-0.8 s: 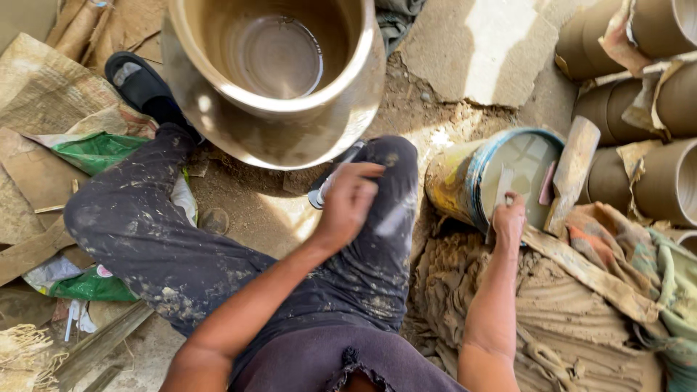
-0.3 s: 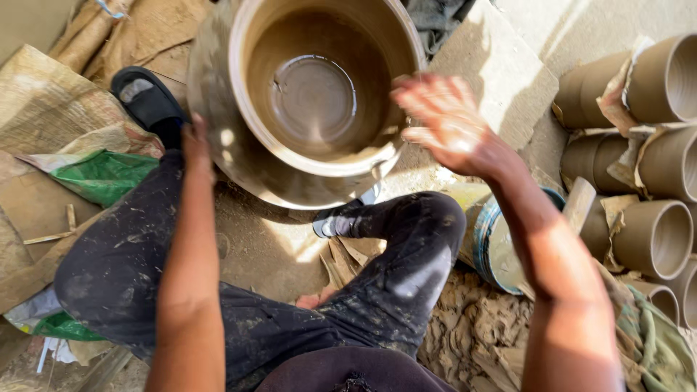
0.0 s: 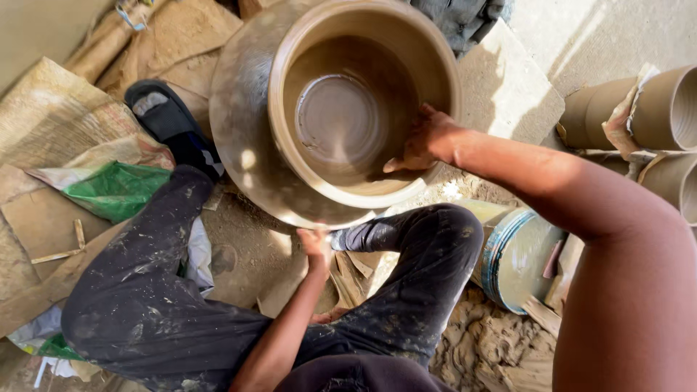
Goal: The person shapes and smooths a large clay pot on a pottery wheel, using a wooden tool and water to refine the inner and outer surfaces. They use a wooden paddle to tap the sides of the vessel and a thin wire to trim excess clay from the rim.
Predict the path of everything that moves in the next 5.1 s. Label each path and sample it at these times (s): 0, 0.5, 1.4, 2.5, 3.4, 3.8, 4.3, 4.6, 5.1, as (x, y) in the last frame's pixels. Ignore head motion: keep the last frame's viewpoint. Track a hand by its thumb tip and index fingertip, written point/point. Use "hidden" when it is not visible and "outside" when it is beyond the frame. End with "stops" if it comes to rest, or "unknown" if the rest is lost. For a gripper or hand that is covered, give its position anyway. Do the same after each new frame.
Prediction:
large wet clay pot: (359, 103) (358, 88) (354, 91) (358, 87) (357, 94) (375, 85) stops
round pottery wheel: (318, 114) (318, 103) (318, 107) (320, 102) (323, 109) (329, 96) stops
left hand: (305, 214)/(288, 220) (261, 175)/(253, 180) (258, 181)/(240, 188) (297, 211)/(297, 199) (296, 219)/(297, 213) (211, 151)/(190, 156) (192, 128)/(183, 127) (196, 100)/(178, 97) (205, 95)/(187, 96)
right hand: (392, 169)/(406, 145) (366, 179)/(368, 175) (343, 171)/(354, 183) (330, 154)/(329, 173) (312, 144)/(297, 164) (518, 114)/(499, 83) (562, 259)/(588, 252) unknown

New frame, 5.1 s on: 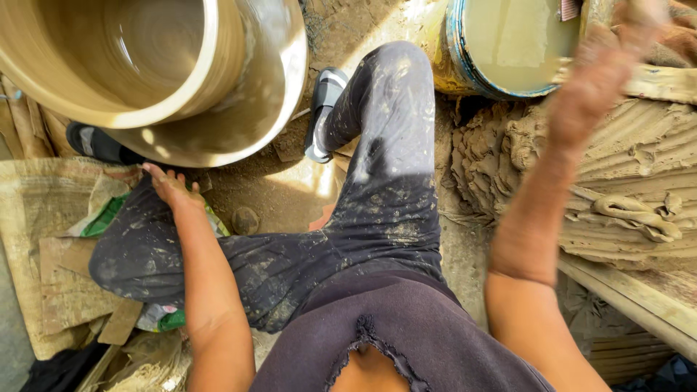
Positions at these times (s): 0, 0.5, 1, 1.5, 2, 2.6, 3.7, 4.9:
large wet clay pot: (118, 44) (117, 83) (141, 94) (151, 98) (169, 87) (154, 79) (130, 79) (130, 79)
left hand: (144, 162)/(152, 168) (82, 172)/(93, 131) (90, 163)/(102, 131) (119, 152)/(127, 131) (156, 181)/(168, 162) (70, 144)/(105, 123) (50, 174)/(71, 147) (215, 166)/(203, 152)
right hand: (589, 44)/(632, 18) (272, 33)/(252, 28) (283, 42)/(267, 47) (273, 52)/(259, 52) (283, 36)/(268, 31) (278, 59)/(263, 57) (274, 17)/(243, 10) (507, 74)/(517, 50)

